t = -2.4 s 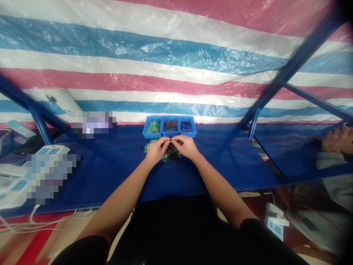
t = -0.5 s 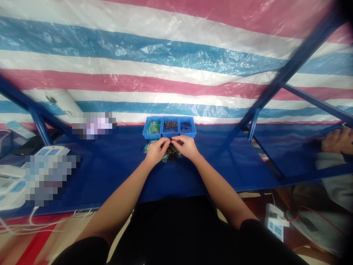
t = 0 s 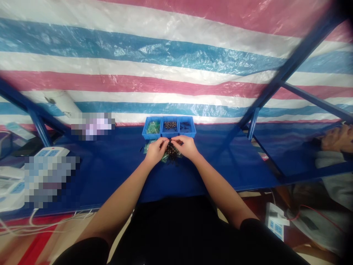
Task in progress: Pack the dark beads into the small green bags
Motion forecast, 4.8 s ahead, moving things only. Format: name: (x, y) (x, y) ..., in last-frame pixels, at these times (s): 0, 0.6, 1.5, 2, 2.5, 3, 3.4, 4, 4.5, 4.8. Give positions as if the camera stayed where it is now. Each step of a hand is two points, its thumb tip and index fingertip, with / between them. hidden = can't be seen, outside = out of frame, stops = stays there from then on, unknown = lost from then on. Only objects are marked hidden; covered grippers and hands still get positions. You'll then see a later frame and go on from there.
small dark elongated piece: (170, 140) (170, 139) (169, 139) (170, 139) (186, 130) (186, 130) hidden hidden hidden hidden
small dark elongated piece: hidden hidden hidden hidden (187, 156) (187, 156) (186, 155) (173, 143) stops
right hand: (173, 142)/(171, 139) (173, 142)/(172, 140) (172, 143)/(171, 141) (173, 143)/(171, 140) (187, 132)/(187, 131) (187, 132)/(187, 133) (186, 157)/(188, 152) (176, 143)/(177, 143) (174, 142)/(172, 139) (174, 143)/(172, 141)

